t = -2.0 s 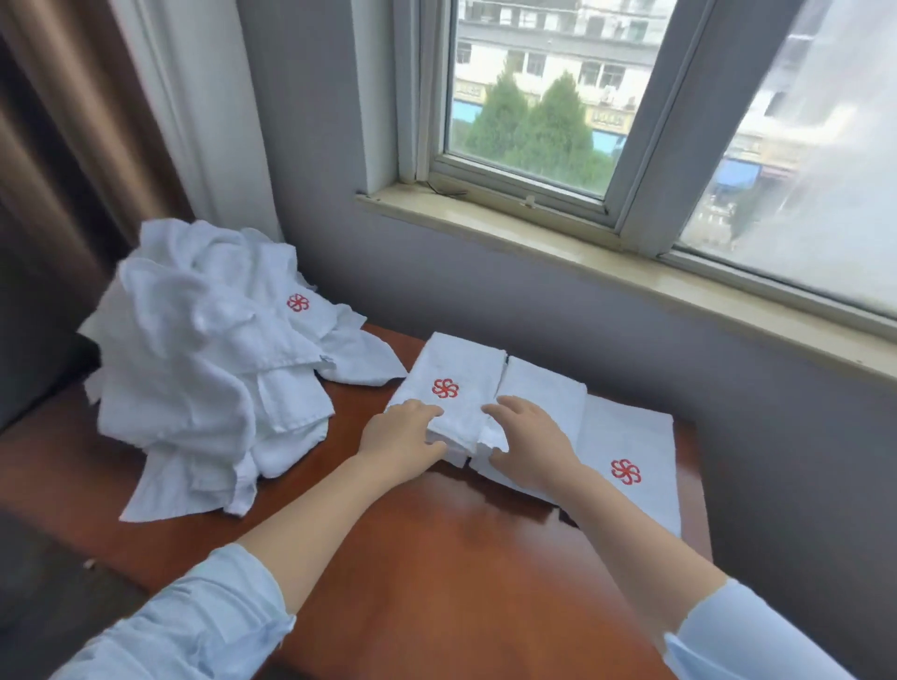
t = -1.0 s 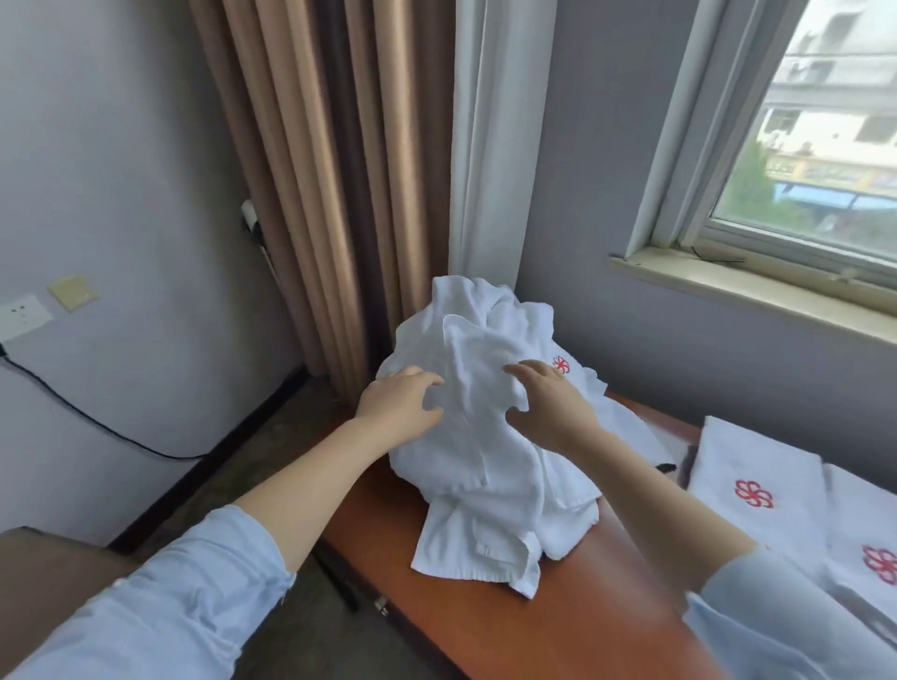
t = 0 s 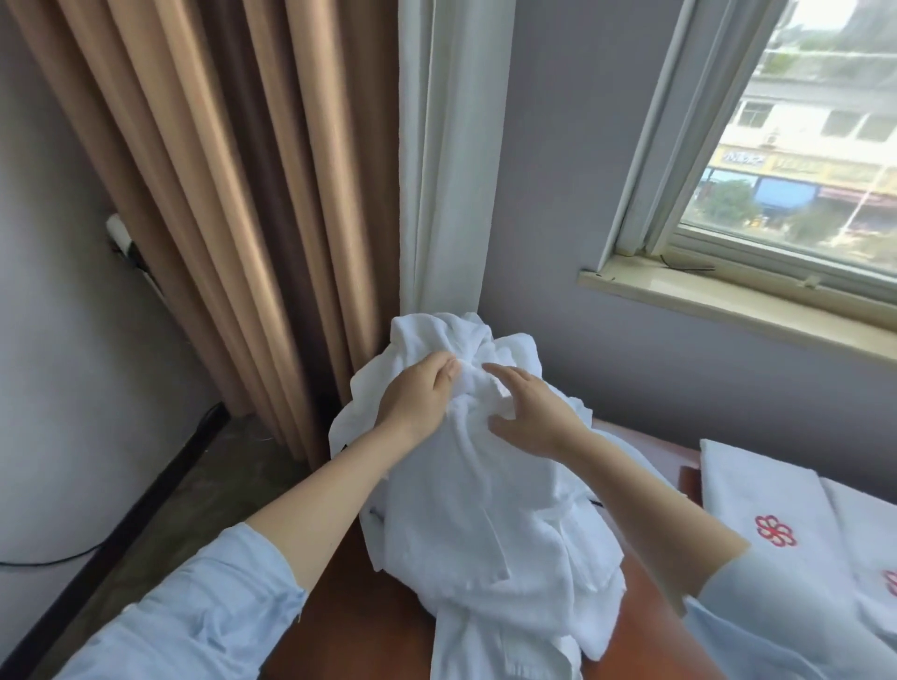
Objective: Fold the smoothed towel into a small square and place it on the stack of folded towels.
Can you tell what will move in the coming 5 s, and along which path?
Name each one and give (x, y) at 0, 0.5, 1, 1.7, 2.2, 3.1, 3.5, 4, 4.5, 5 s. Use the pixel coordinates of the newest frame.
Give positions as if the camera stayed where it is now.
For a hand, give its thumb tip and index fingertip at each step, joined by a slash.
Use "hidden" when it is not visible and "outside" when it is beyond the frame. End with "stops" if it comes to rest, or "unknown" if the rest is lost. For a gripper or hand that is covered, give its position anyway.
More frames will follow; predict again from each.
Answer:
white towel with red flower emblem: (469, 477) (507, 497) (628, 661) outside outside outside outside outside outside outside
left hand: (453, 359)/(455, 382) (531, 316)/(536, 341) (754, 650)/(759, 555) outside outside outside outside outside outside outside
right hand: (491, 422)/(483, 370) (561, 390)/(580, 423) (806, 582)/(830, 644) outside outside outside outside outside outside outside

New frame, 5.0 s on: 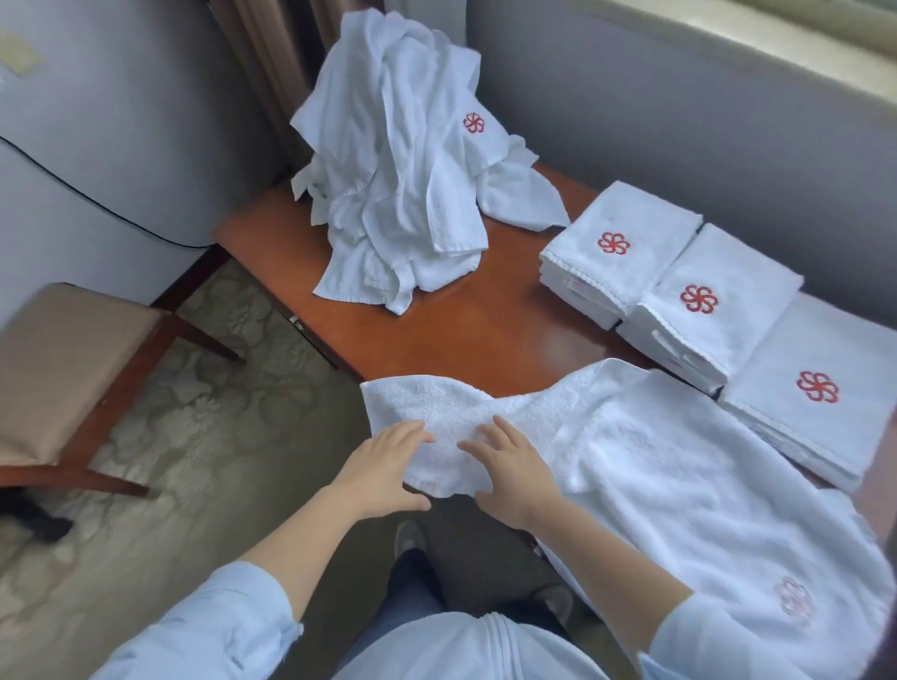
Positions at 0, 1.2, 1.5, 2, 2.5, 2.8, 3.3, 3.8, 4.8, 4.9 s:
white towel with red flower emblem: (631, 484) (535, 424) (546, 426) (567, 455) (552, 427) (534, 418) (528, 439) (525, 445) (530, 429) (538, 430)
left hand: (431, 503)/(436, 437) (394, 271)/(393, 274) (429, 296)/(439, 271) (484, 313)/(498, 293) (476, 271)/(478, 275) (472, 228)/(475, 230) (423, 293)/(420, 296) (454, 327)/(457, 335) (634, 523)/(683, 463) (649, 517)/(695, 454)
right hand: (477, 486)/(459, 441) (500, 235)/(500, 230) (515, 284)/(513, 267) (543, 358)/(546, 341) (532, 319)/(562, 288) (549, 312)/(548, 300) (488, 366)/(482, 354) (506, 401)/(506, 385) (692, 585)/(720, 546) (714, 585)/(737, 539)

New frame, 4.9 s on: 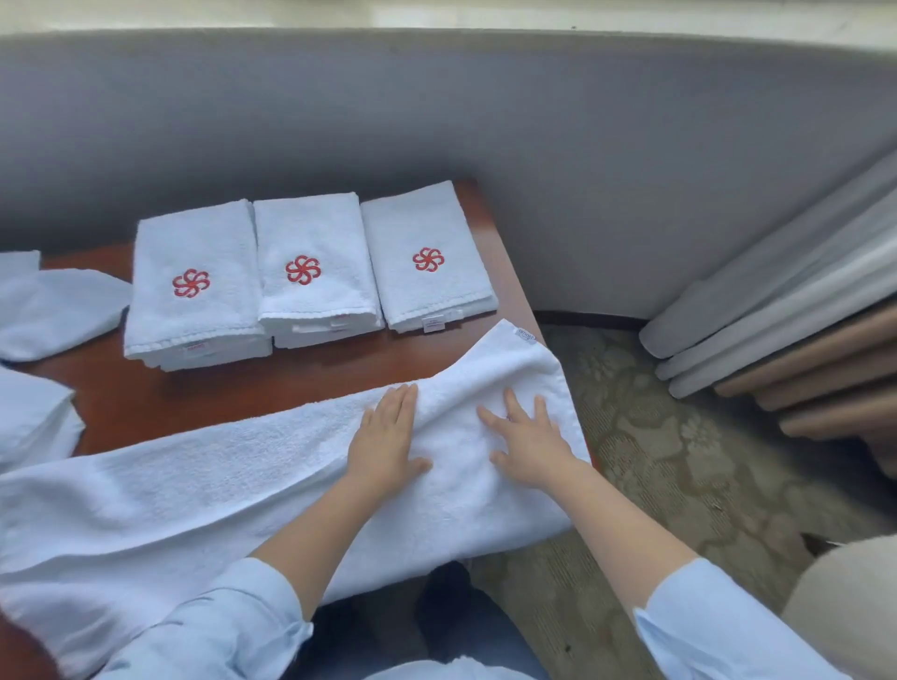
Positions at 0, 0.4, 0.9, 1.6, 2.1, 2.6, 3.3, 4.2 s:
white towel with red flower emblem: (301, 491) (338, 481) (338, 483) (339, 490) (347, 499) (333, 478) (353, 455) (273, 502)
left hand: (429, 454)/(409, 381) (439, 412)/(418, 375) (429, 405)/(443, 403) (460, 473)/(474, 463) (395, 454)/(351, 412) (379, 422)/(331, 376) (231, 498)/(224, 459) (54, 592)/(58, 588)
right hand: (495, 449)/(480, 403) (503, 414)/(485, 382) (519, 380)/(493, 383) (568, 456)/(566, 447) (456, 456)/(444, 412) (429, 415)/(416, 370) (295, 468)/(275, 427) (134, 585)/(130, 581)

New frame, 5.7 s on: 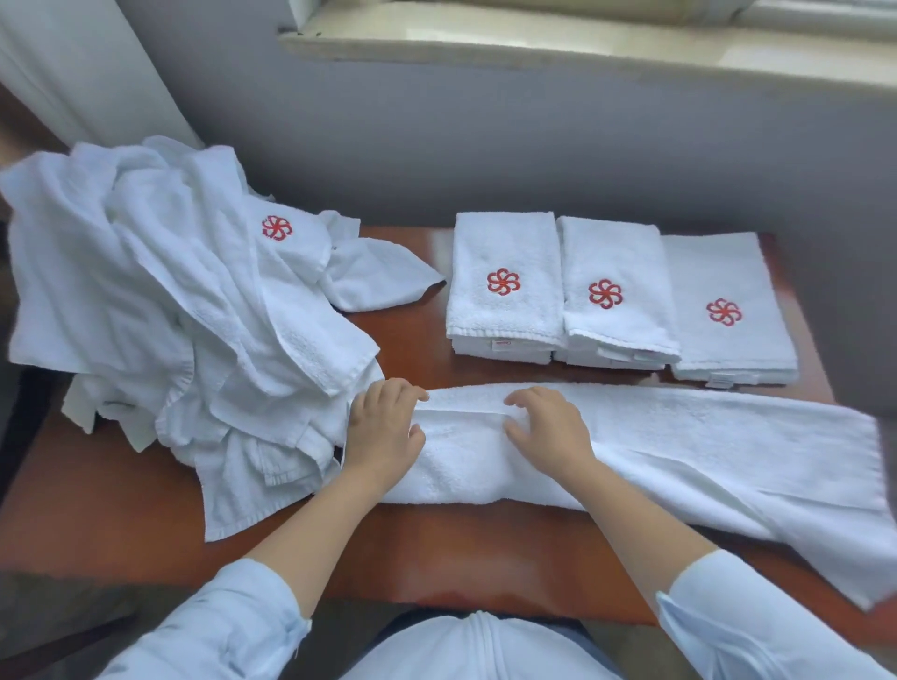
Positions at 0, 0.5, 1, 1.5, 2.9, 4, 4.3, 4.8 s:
white towel with red flower emblem: (610, 451) (577, 453) (595, 455) (631, 456) (638, 453) (593, 447) (624, 448) (694, 451)
left hand: (410, 427)/(421, 400) (600, 486)/(620, 481) (721, 490)/(747, 482) (734, 444)/(735, 446) (448, 449)/(449, 422) (385, 414)/(365, 412) (454, 393)/(430, 400) (598, 388)/(579, 393)
right hand: (510, 418)/(508, 401) (700, 532)/(698, 500) (819, 565)/(817, 532) (885, 508)/(866, 503) (545, 458)/(528, 425) (450, 484)/(445, 423) (450, 418)/(433, 418) (575, 441)/(562, 405)

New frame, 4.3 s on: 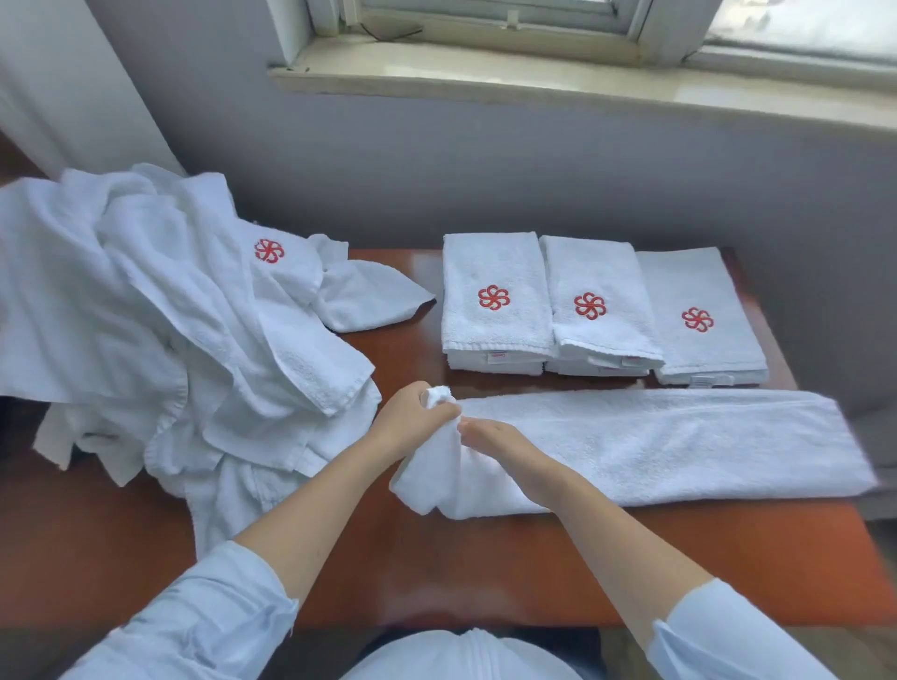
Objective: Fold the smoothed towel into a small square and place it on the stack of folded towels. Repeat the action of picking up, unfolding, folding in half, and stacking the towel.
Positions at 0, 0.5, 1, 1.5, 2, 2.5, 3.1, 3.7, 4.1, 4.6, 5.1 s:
white towel with red flower emblem: (624, 449) (692, 449) (688, 446) (693, 444) (685, 445) (674, 454) (645, 479) (614, 478) (625, 480) (656, 481) (601, 486)
left hand: (456, 404)/(433, 412) (594, 393)/(575, 399) (567, 436)/(574, 413) (614, 479)/(569, 404) (608, 453)/(586, 409) (603, 503)/(574, 416) (567, 501)/(547, 427) (723, 509)/(725, 460) (752, 499)/(750, 467) (783, 431)/(760, 457) (625, 441)/(616, 416)
right hand: (454, 429)/(436, 431) (576, 445)/(562, 411) (643, 446)/(634, 418) (629, 424)/(643, 435) (649, 432)/(647, 395) (614, 469)/(607, 412) (603, 492)/(591, 426) (775, 497)/(790, 457) (797, 490)/(817, 462) (787, 446)/(754, 441) (621, 390)/(608, 396)

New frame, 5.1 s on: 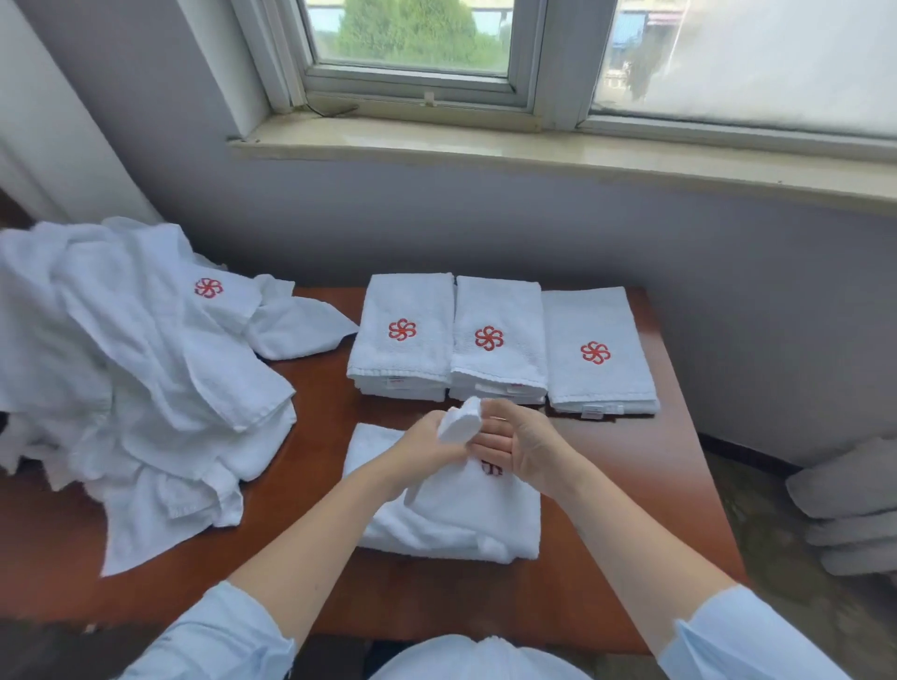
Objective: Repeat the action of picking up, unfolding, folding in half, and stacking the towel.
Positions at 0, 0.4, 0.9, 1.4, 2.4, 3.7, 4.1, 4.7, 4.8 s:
white towel with red flower emblem: (448, 498) (414, 488) (417, 493) (423, 494) (475, 526) (628, 431) (631, 344) (605, 333) (603, 333)
left hand: (468, 455)/(473, 435) (369, 454)/(369, 440) (355, 464)/(365, 404) (381, 451)/(393, 422) (458, 582)/(422, 496) (580, 442)/(597, 376) (600, 358)/(593, 305) (580, 345)/(568, 307) (580, 343)/(567, 309)
right hand: (475, 410)/(470, 416) (434, 451)/(424, 433) (430, 501)/(451, 452) (403, 512)/(452, 455) (513, 547)/(551, 493) (683, 459)/(686, 396) (681, 357)/(671, 308) (646, 340)/(632, 304) (643, 340)/(629, 305)

